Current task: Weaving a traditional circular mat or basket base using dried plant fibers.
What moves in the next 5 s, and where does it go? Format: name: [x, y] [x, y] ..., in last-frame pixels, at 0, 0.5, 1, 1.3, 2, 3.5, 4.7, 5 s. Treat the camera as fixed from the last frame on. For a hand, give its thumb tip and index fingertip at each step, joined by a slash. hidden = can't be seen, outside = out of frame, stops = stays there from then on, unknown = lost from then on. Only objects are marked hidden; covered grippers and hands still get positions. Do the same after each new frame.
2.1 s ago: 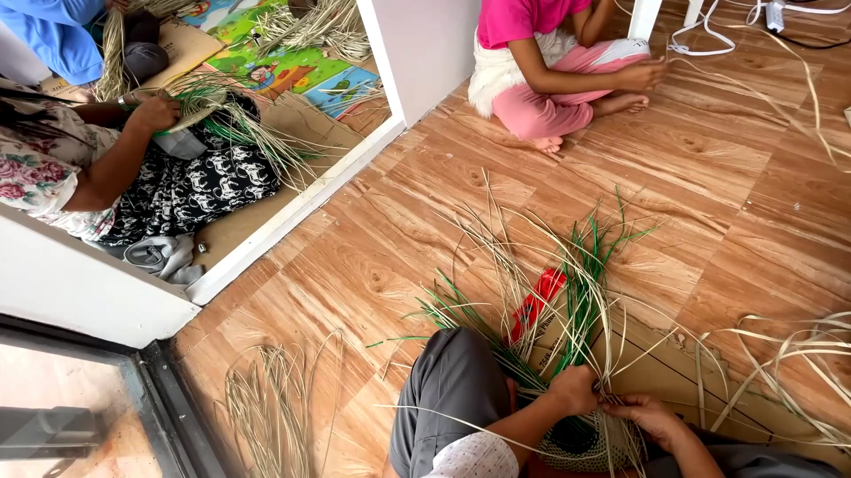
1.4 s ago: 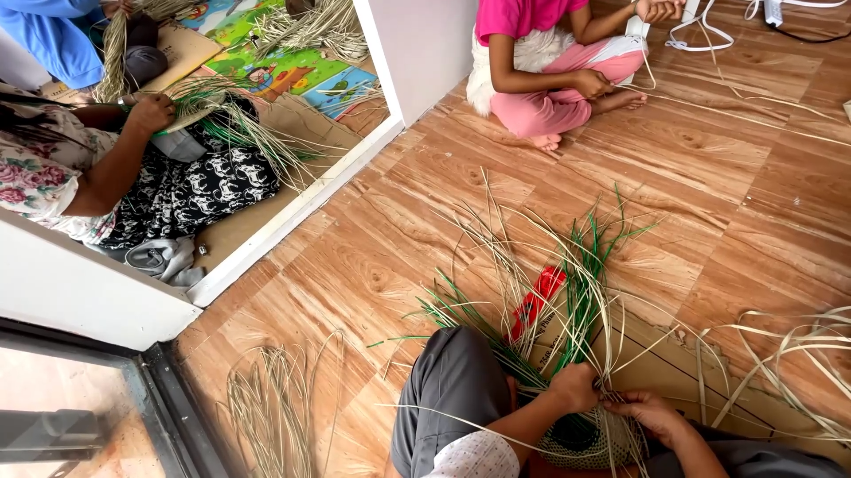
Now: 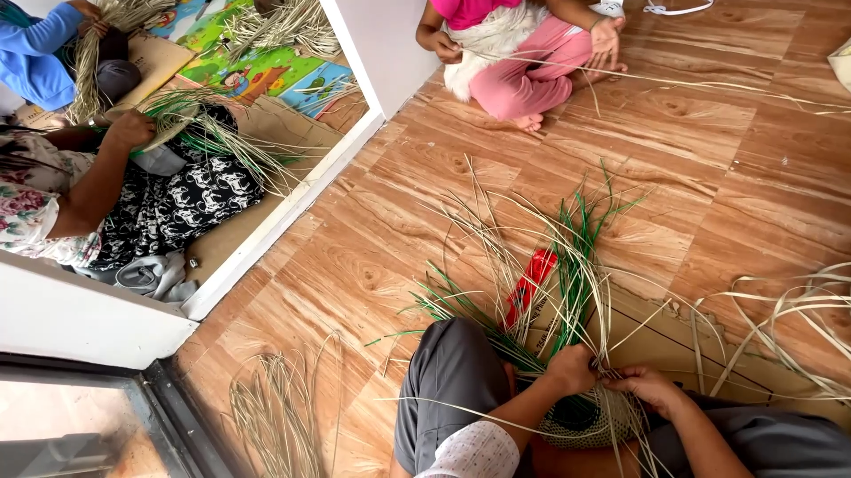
left hand: [596, 376]/[591, 370] [599, 351]/[594, 347] [595, 353]/[590, 340] [594, 337]/[591, 337] [591, 360]/[596, 362] [605, 366]/[601, 360] [604, 369]/[608, 373] [606, 366]/[602, 376]
right hand: [599, 383]/[607, 386] [589, 366]/[604, 359] [595, 351]/[599, 348] [595, 357]/[602, 348] [606, 337]/[618, 353] [620, 367]/[625, 366] [603, 358]/[606, 351] [603, 360]/[606, 351]

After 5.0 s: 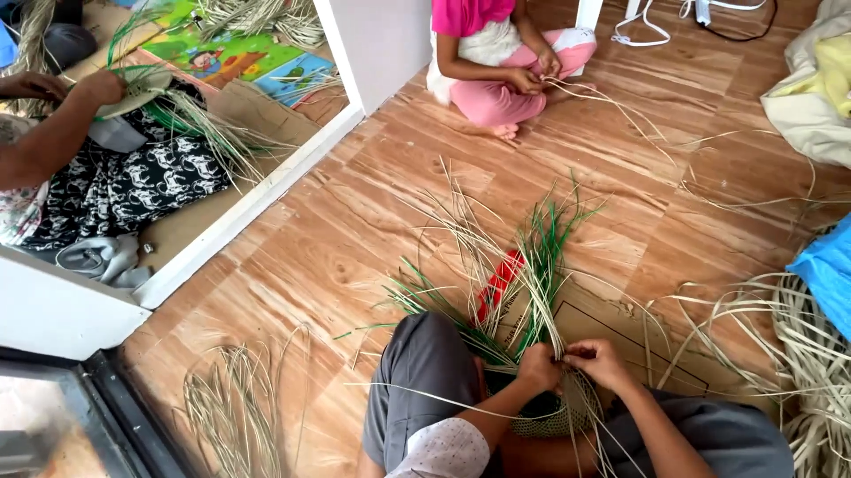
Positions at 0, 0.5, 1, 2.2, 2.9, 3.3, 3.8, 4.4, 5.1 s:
round green and beige woven fiber mat: [552, 402] [551, 401] [551, 402] [545, 405] [541, 399] [569, 407] [566, 406] stops
left hand: [562, 364]/[558, 374] [570, 370]/[551, 365] [564, 355]/[561, 351] [438, 270]/[446, 270] [534, 308]/[517, 286] [579, 375]/[574, 368] [577, 354]/[571, 361] [580, 353]/[571, 360] [583, 359]/[575, 356]
right hand: [559, 359]/[562, 351] [561, 355]/[562, 356] [565, 358]/[559, 336] [548, 348]/[548, 362] [576, 310]/[575, 323] [614, 268]/[609, 299] [607, 375]/[611, 362] [592, 360]/[599, 359] [599, 371]/[604, 374]

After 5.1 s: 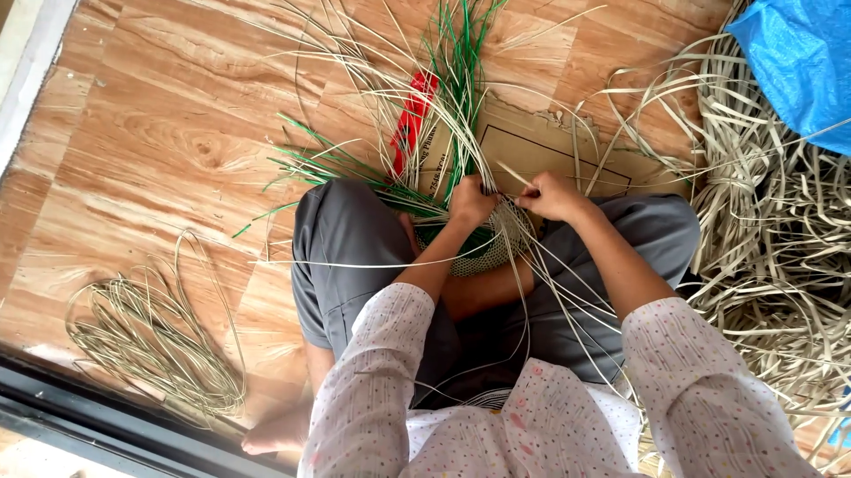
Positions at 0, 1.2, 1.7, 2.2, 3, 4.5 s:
right hand: [514, 202]/[520, 204] [507, 181]/[515, 183] [500, 190]/[505, 187] [499, 190]/[505, 190] [513, 203]/[518, 201] [491, 173]/[496, 162]

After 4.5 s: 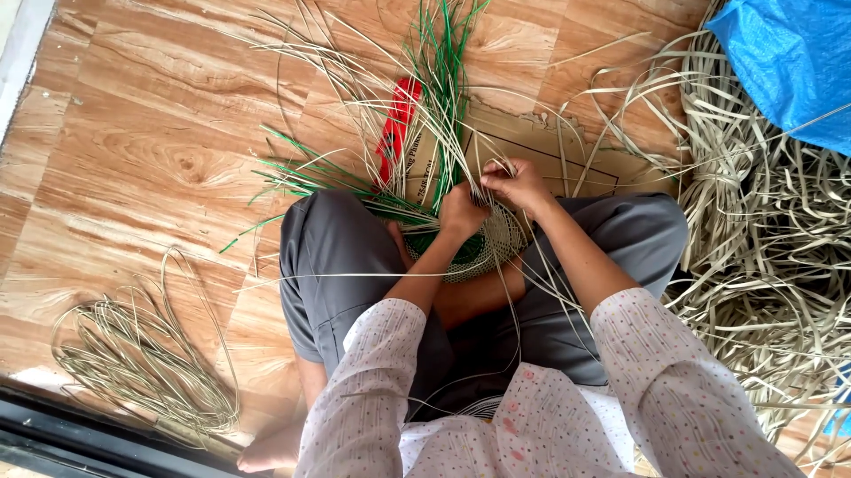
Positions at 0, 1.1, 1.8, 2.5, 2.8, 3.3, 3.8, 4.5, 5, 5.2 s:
right hand: [478, 178]/[483, 167] [488, 191]/[490, 189] [483, 179]/[480, 181] [482, 174]/[480, 185] [494, 174]/[494, 191] [492, 169]/[476, 174] [489, 163]/[487, 184] [492, 192]/[499, 197] [488, 186]/[496, 194] [493, 174]/[498, 192]

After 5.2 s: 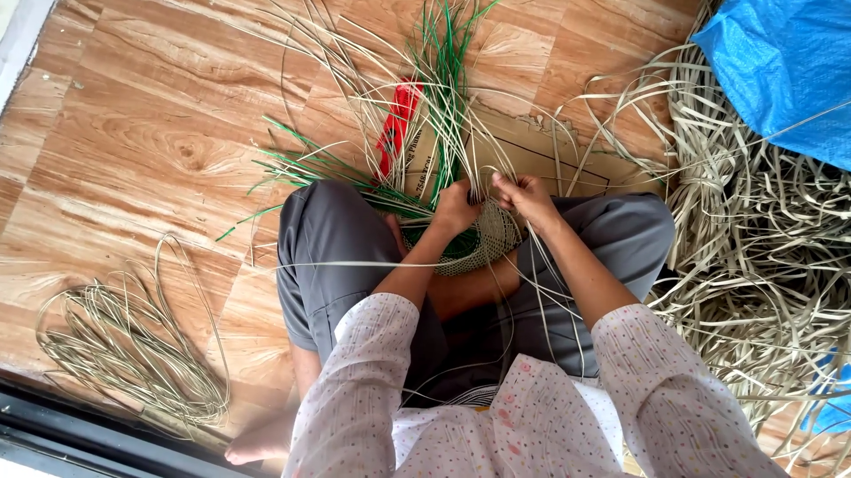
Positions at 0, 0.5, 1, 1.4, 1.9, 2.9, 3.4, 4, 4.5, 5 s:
left hand: [481, 203]/[473, 189] [480, 204]/[471, 195] [477, 206]/[473, 194] [475, 206]/[469, 196] [475, 204]/[472, 198] [473, 202]/[471, 194] [470, 201]/[472, 195] [474, 204]/[472, 200] [473, 201]/[473, 197] [510, 161]/[502, 149]
right hand: [492, 171]/[495, 189] [488, 191]/[494, 205] [486, 191]/[494, 202] [484, 210]/[491, 211] [475, 185]/[482, 188] [484, 178]/[488, 183] [479, 216]/[489, 211] [463, 192]/[471, 188] [470, 213]/[490, 224] [488, 189]/[492, 223]

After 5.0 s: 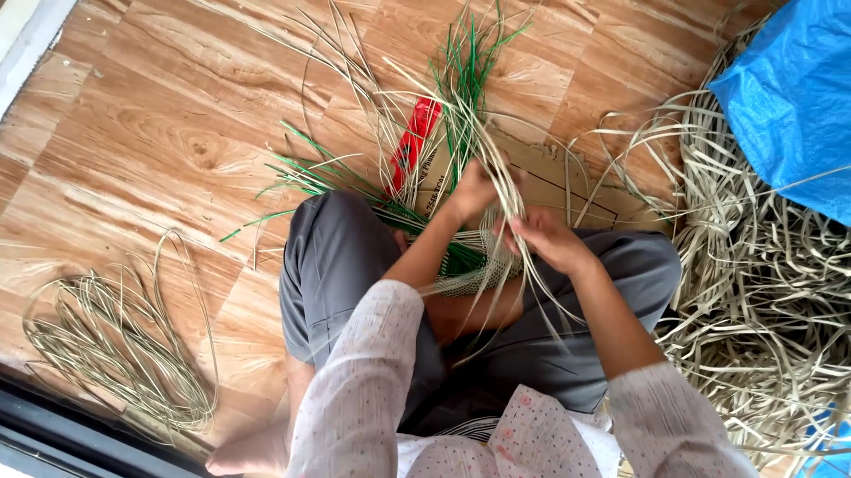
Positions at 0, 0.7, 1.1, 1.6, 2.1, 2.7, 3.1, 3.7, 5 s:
left hand: [525, 185]/[517, 172] [481, 252]/[521, 229] [554, 309]/[544, 288] [464, 227]/[468, 218] [496, 265]/[481, 205] [483, 228]/[474, 232] [483, 218]/[473, 228] [493, 217]/[476, 223] [495, 216]/[478, 220]
right hand: [505, 211]/[505, 245] [623, 398]/[628, 423] [691, 215]/[602, 198] [494, 249]/[502, 249] [552, 304]/[558, 300] outside [542, 227]/[544, 219] [494, 258]/[500, 258] [501, 233]/[503, 234]

